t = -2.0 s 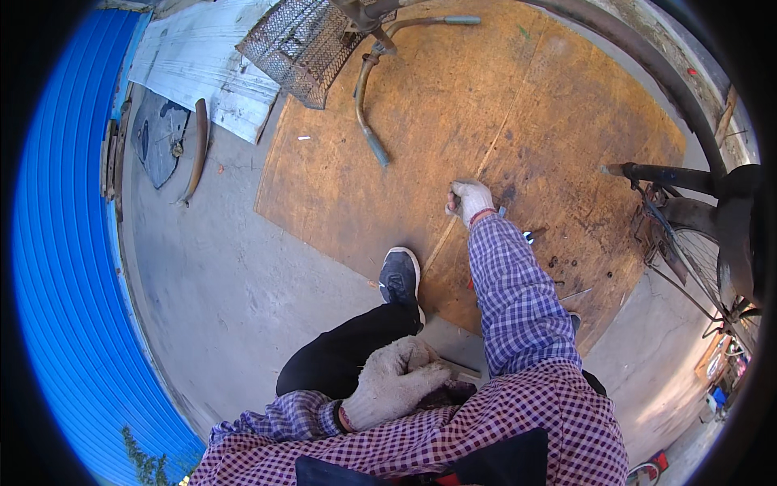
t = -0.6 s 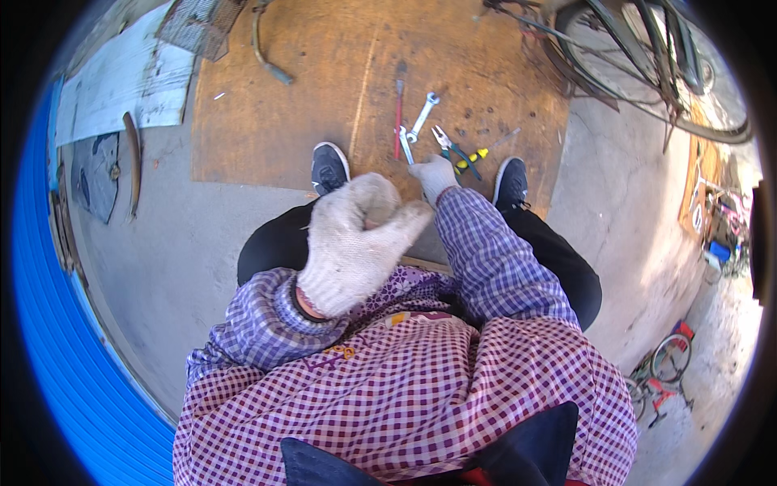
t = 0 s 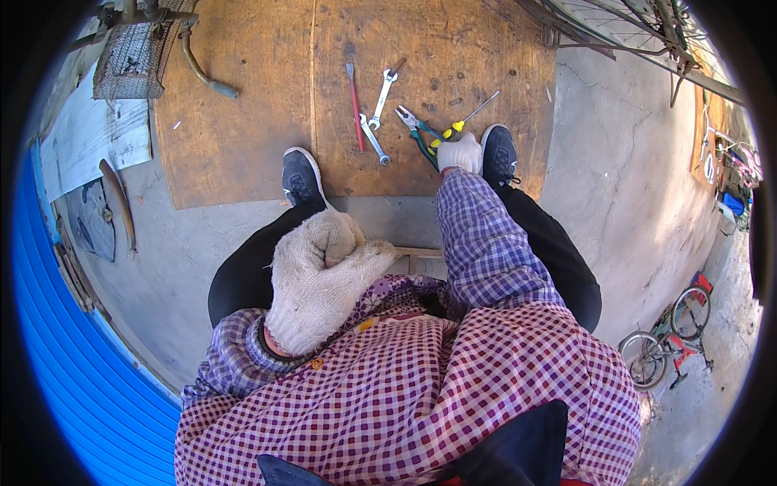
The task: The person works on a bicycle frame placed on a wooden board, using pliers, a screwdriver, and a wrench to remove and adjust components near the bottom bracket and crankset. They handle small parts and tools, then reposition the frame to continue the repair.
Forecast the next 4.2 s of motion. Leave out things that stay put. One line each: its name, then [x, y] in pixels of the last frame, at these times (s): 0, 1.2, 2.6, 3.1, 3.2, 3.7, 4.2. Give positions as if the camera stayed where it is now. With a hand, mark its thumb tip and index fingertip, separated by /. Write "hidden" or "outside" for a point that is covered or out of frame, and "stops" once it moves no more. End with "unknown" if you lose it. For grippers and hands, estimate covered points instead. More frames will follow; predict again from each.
green-handled pliers: [421, 132] [457, 115] stops
yellow-handled screwdriver: [459, 125] [484, 112] [496, 147] stops
small metal bolt: hidden hidden hidden hidden hidden [328, 122] [304, 149]
left hand: [382, 250]/[331, 267] [407, 253]/[368, 263] [429, 297]/[395, 307] [319, 147]/[313, 154] [292, 126]/[295, 131] [316, 118]/[324, 123] [294, 151]/[306, 158]
right hand: [445, 144]/[457, 142] [462, 122]/[474, 123] [514, 101]/[509, 106] [412, 38]/[397, 41] [355, 49]/[343, 52] [336, 114]/[331, 114] [312, 152]/[306, 146]

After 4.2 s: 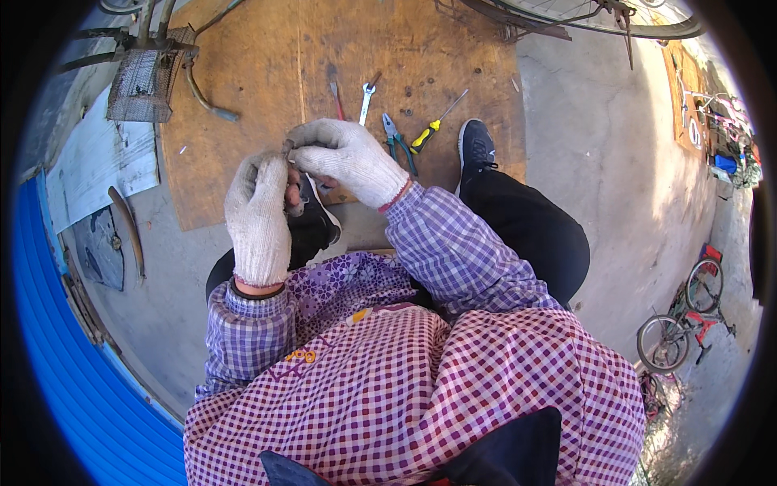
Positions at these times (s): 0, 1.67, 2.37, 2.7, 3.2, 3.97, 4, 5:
small metal bolt: [288, 153] [386, 197] [393, 192] [388, 182] [166, 236] hidden hidden hidden
left hand: [275, 157]/[289, 164] [370, 201]/[376, 195] [378, 196]/[383, 189] [370, 192]/[377, 188] [111, 267]/[158, 233] unknown
right hand: [297, 156]/[292, 147] [465, 90]/[475, 78] [461, 116]/[469, 115] [466, 89]/[472, 88] [475, 40]/[483, 47] unknown

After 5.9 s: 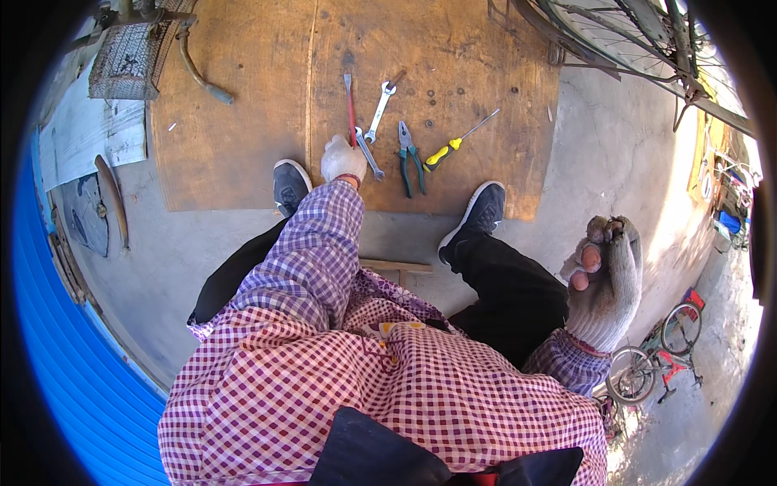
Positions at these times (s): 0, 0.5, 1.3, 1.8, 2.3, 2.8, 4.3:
green-handled pliers: [408, 156] [408, 156] [408, 156] [371, 148] [336, 56] [323, 3] [323, 3]
yellow-handled screwdriver: [455, 143] [423, 132] [361, 141] [366, 144] [317, 36] [164, 55] [164, 55]
red flat-blade screwdriver: [351, 112] [351, 112] [351, 112] [351, 112] [351, 112] [351, 112] [335, 131]
longer silver wrench: [379, 112] [379, 112] [379, 112] [379, 112] [379, 112] [379, 112] [344, 135]
small metal bolt: [613, 226] [598, 234] [594, 251] [578, 256] [555, 301] [552, 281] [544, 306]
left hand: [357, 147]/[343, 145] [421, 154]/[413, 143] [382, 161]/[357, 158] [386, 148]/[366, 149] [339, 41]/[317, 51] [328, 137]/[311, 137] [348, 155]/[335, 150]
right hand: [626, 230]/[612, 214] [613, 242]/[597, 226] [605, 262]/[591, 246] [591, 258]/[580, 251] [561, 300]/[552, 295] [566, 280]/[553, 272] [555, 303]/[548, 303]

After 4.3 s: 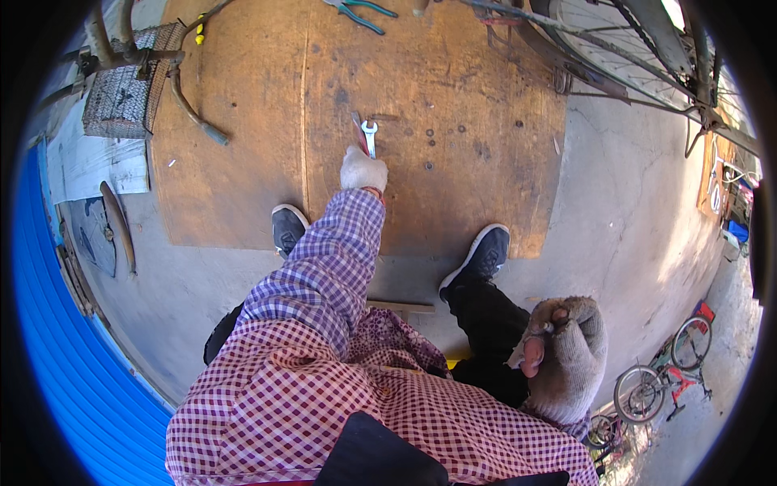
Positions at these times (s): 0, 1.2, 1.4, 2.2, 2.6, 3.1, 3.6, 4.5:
red flat-blade screwdriver: [362, 140] [367, 103] [346, 57] [341, 53] stops
shorter silver wrench: [384, 205] [384, 205] [384, 205] [386, 187] [377, 193] [382, 187] [381, 198] [373, 96]
longer silver wrench: [370, 143] [381, 102] [361, 49] hidden hidden hidden [375, 111] [375, 111]
small metal bolt: [555, 321] [553, 326] [562, 327] [584, 309] [574, 322] [569, 321] [568, 326] [548, 230]
left hand: [372, 163]/[360, 157] [384, 96]/[385, 103] [366, 55]/[363, 64] [389, 189]/[381, 181] [381, 199]/[370, 193] [387, 189]/[376, 179] [387, 173]/[377, 167] [471, 234]/[468, 228]
right hand: [566, 318]/[559, 318] [561, 319]/[557, 321] [572, 324]/[570, 325] [595, 308]/[587, 302] [584, 316]/[578, 313] [581, 313]/[570, 310] [582, 320]/[571, 314] [562, 230]/[552, 226]

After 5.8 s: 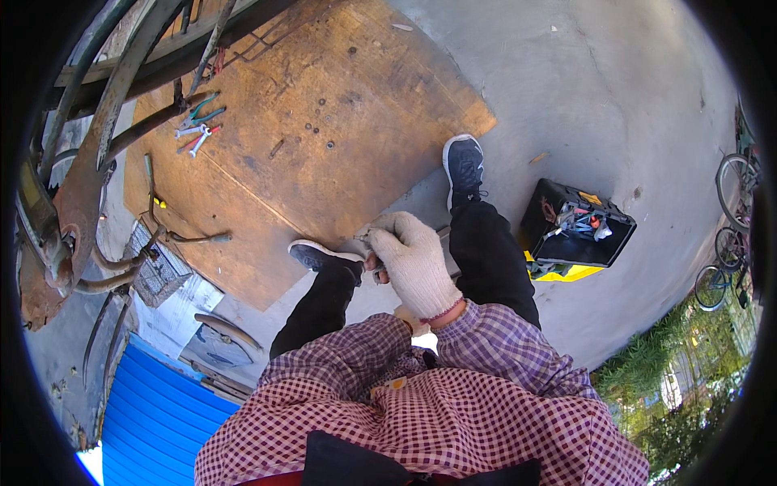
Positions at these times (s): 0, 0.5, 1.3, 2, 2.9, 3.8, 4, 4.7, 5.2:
small metal bolt: [363, 237] [414, 215] [531, 182] [589, 172] [566, 270] hidden hidden [530, 269] hidden
wooden stool with white sack cover: [424, 340] [429, 303] [382, 243] [404, 210] [385, 210] [320, 179] [290, 178] [357, 173] [364, 173]
left hand: [438, 324]/[435, 306] [442, 339]/[435, 326] [396, 281]/[384, 259] [338, 210]/[326, 187] [348, 189]/[341, 173] [266, 176]/[269, 168] [240, 173]/[242, 165] [307, 169]/[304, 160] [316, 178]/[313, 174]
right hand: [378, 233]/[371, 237] [422, 210]/[418, 215] [551, 176]/[534, 174] [607, 176]/[594, 170] [577, 264]/[572, 261] [544, 272]/[537, 271] [530, 271]/[524, 269] [544, 261]/[536, 258] [532, 328]/[525, 331]

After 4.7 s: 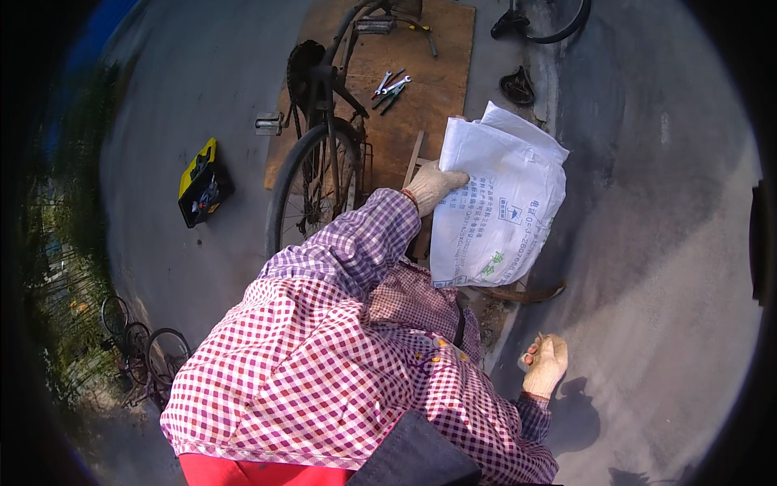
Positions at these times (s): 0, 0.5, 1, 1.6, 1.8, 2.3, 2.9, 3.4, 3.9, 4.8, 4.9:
small metal bolt: [539, 339] hidden hidden [517, 328] [506, 279] [455, 217] [511, 204] [521, 179] [543, 191] [559, 205] [566, 204]
wooden stool with white sack cover: [492, 204] [493, 201] [490, 186] [411, 259] stops
bicycle crankset with pedals: [316, 80] [316, 80] [316, 80] [316, 80] [316, 80] [316, 80] [316, 80] [388, 175] [419, 177] [429, 181] [434, 183]
left hand: [467, 180]/[463, 174] [469, 189]/[463, 185] [460, 177]/[452, 171] [430, 236]/[422, 228] [437, 251]/[432, 239] [385, 310]/[387, 299] [378, 291]/[378, 281] [275, 130]/[254, 138] [299, 114]/[281, 113] [306, 105]/[279, 100] [314, 105]/[285, 99]
right hand: [552, 339]/[547, 335] [515, 379]/[509, 378] [519, 419]/[516, 419] [526, 325]/[520, 323] [519, 277]/[512, 275] [465, 203]/[460, 205] [515, 196]/[514, 196] [529, 177]/[533, 176] [550, 184]/[556, 183] [566, 200]/[570, 200] [573, 203]/[577, 202]

